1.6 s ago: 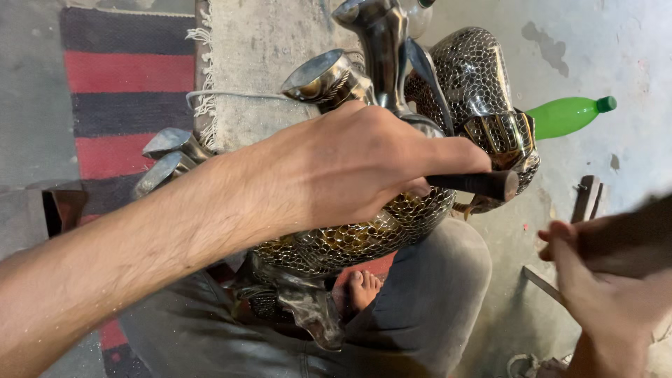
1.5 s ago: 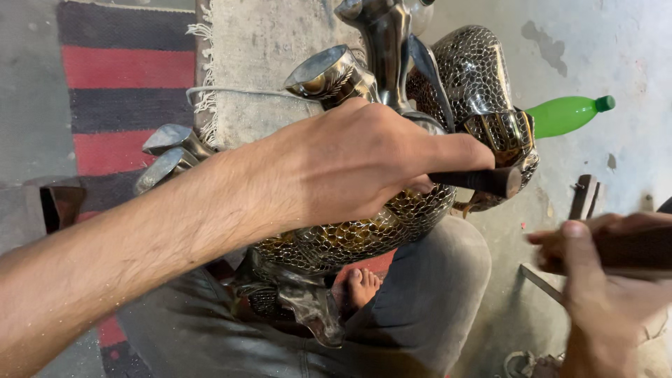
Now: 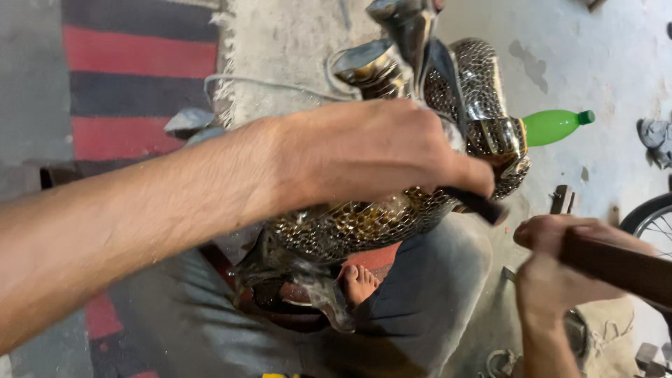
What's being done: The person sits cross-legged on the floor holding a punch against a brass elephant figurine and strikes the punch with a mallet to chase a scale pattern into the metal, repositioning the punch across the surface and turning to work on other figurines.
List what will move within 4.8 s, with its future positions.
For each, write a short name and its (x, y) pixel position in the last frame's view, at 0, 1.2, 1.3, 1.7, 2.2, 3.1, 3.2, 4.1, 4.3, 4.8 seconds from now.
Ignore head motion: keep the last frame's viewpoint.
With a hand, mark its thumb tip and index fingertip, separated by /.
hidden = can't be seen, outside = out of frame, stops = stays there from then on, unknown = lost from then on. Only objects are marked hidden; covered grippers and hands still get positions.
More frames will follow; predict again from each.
dark metal punch: (475, 203) (423, 157) (419, 154) (367, 139) (405, 155) (487, 190) (488, 195) (473, 214) (472, 204) (461, 183)
wooden stick mallet: (607, 260) (484, 140) (532, 75) (416, 87) (411, 101) (648, 216) (626, 246) (574, 257) (650, 266) outside
left hand: (414, 161)/(490, 179) (406, 169)/(421, 158) (399, 167)/(411, 137) (386, 155)/(377, 131) (385, 148)/(383, 140) (421, 159)/(501, 163) (419, 149)/(491, 160) (434, 171)/(483, 195) (417, 165)/(490, 184) (413, 163)/(475, 163)
right hand: (545, 211)/(593, 223) (582, 171)/(603, 164) (593, 153)/(607, 145) (589, 118)/(585, 93) (555, 134)/(559, 110) (552, 216)/(562, 226) (540, 221)/(549, 223) (530, 214)/(554, 234) (555, 214)/(605, 227) (625, 209)/(644, 208)

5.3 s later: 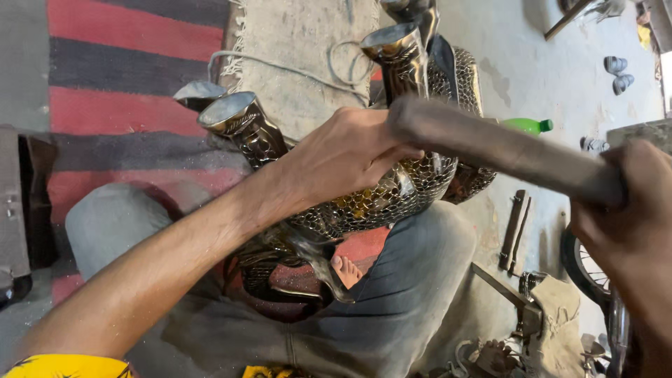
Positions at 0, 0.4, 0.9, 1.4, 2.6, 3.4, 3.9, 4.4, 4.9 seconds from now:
dark metal punch: (457, 158) (459, 152) (461, 177) (455, 214) (470, 143) (481, 146) (483, 155) (492, 182) (472, 210)
wooden stick mallet: (509, 150) (620, 210) (602, 218) (575, 304) (590, 214) (582, 228) (574, 161) (600, 230) (572, 282)
left hand: (417, 159)/(426, 144) (430, 169)/(471, 136) (405, 163)/(473, 159) (432, 178)/(460, 200) (447, 164)/(492, 121) (431, 144)/(504, 113) (429, 134)/(498, 124) (439, 132)/(496, 153) (453, 180)/(473, 196)
right hand: (574, 192)/(597, 192) (544, 211)/(557, 214) (549, 220)/(576, 215) (520, 215)/(553, 221) (501, 222)/(510, 225) (523, 231)/(548, 223) (528, 204)/(565, 203) (533, 197)/(573, 201) (522, 207)/(543, 219)

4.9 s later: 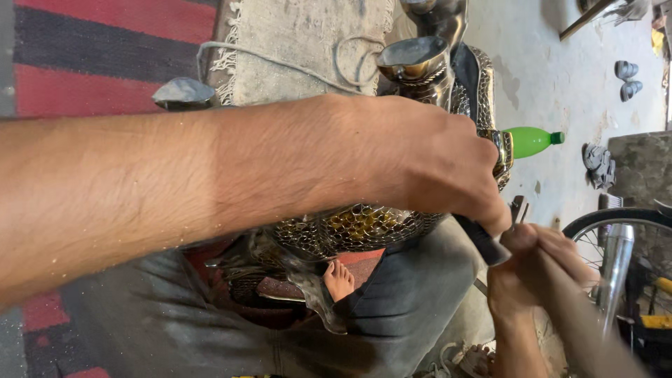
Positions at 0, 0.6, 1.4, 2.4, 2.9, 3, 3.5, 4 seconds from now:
dark metal punch: (481, 239) (520, 179) (503, 228) (480, 191) (477, 178) (472, 175) (452, 157) (432, 140)
wooden stick mallet: (572, 310) (586, 243) (583, 279) (541, 202) (648, 221) (512, 172) (491, 141) (515, 107)
left hand: (463, 205)/(482, 224) (469, 161)/(540, 153) (462, 197)/(483, 204) (437, 144)/(526, 163) (433, 157)/(487, 157) (435, 163)/(478, 156) (417, 163)/(433, 152) (418, 160)/(427, 125)
right hand: (527, 226)/(548, 241) (505, 218)/(522, 227) (527, 224)/(556, 235) (545, 219)/(567, 226) (562, 214)/(578, 213) (573, 224)/(596, 208) (595, 169)/(610, 144) (599, 162)/(611, 156)

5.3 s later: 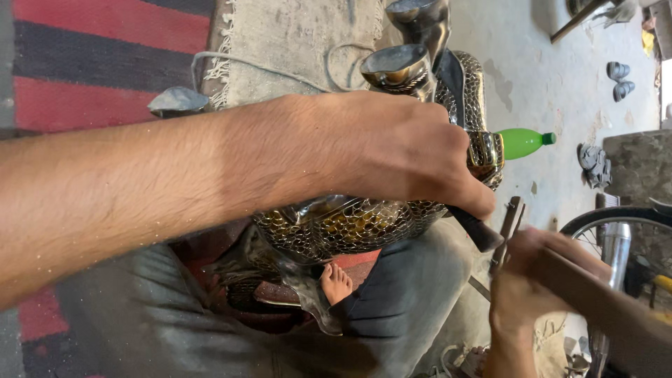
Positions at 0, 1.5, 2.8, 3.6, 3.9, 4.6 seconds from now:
dark metal punch: (475, 227) (477, 226) (387, 131) (449, 94) (489, 131) (484, 188)
wooden stick mallet: (598, 299) (531, 280) (495, 70) (604, 91) (576, 223) (579, 248)
left hand: (441, 179)/(470, 190) (437, 206)/(441, 210) (397, 150)/(398, 117) (440, 123)/(464, 62) (442, 106)/(515, 106) (444, 162)/(487, 170)
right hand: (532, 222)/(552, 233) (491, 214)/(498, 222) (565, 113)/(578, 85) (510, 183)/(522, 179) (497, 224)/(512, 215) (497, 203)/(510, 205)

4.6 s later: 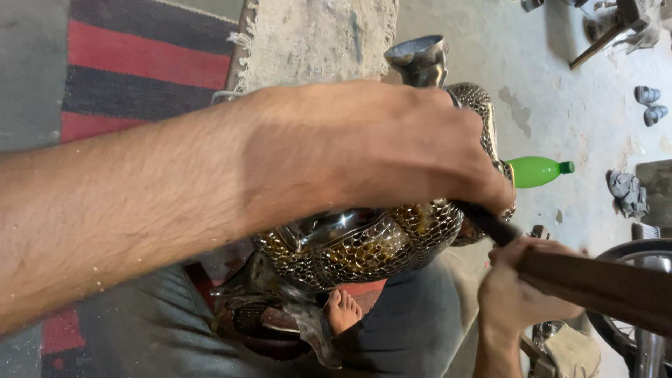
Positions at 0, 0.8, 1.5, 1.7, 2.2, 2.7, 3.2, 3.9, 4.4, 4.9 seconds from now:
dark metal punch: (486, 220) (438, 171) (397, 128) (388, 127) (408, 138) (439, 134) (460, 146) (456, 181) (438, 151) (436, 156)
wooden stick mallet: (598, 286) (554, 156) (489, 73) outside (599, 63) (517, 91) (670, 133) (647, 199) outside (522, 134)
left hand: (445, 194)/(490, 203) (420, 171)/(446, 152) (405, 153)/(402, 123) (402, 154)/(388, 112) (410, 159)/(412, 105) (420, 157)/(442, 110) (424, 160)/(455, 129) (418, 165)/(467, 157) (421, 173)/(443, 130) (417, 172)/(442, 132)
right hand: (508, 234)/(523, 237) (591, 195)/(615, 193) (584, 111)/(617, 87) (578, 111)/(609, 85) (585, 129)/(612, 101) (588, 145)/(614, 112) (591, 173)/(638, 168) (568, 224)/(593, 224) (566, 230)/(576, 226) (610, 202)/(643, 168)

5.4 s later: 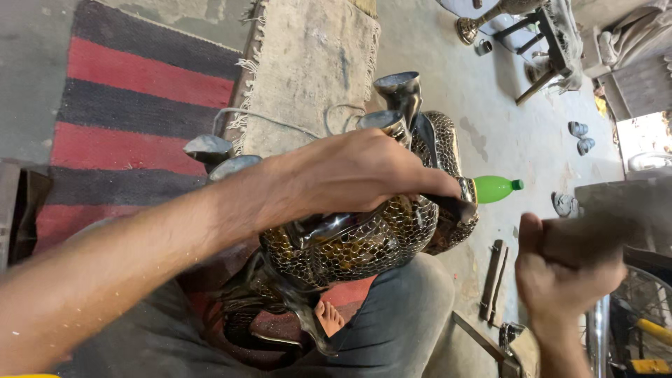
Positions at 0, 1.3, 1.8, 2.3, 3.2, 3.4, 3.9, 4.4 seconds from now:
dark metal punch: (446, 204) (448, 229) (441, 241) (446, 232) (464, 190) (453, 212) (442, 219) (452, 195)
wooden stick mallet: (593, 233) (563, 292) (542, 310) (515, 278) (539, 247) (532, 240) (529, 271) (539, 233)
left hand: (408, 175)/(456, 184) (420, 205)/(433, 224) (415, 217)/(419, 221) (429, 203)/(439, 209) (417, 184)/(469, 176) (411, 196)/(458, 206) (405, 186)/(440, 205) (387, 159)/(459, 174)
right hand: (531, 222)/(549, 228) (487, 232)/(507, 243) (516, 235)/(541, 254) (487, 224)/(500, 228) (490, 229)/(509, 237) (460, 230)/(476, 233) (473, 221)/(498, 228) (486, 212)/(503, 211)

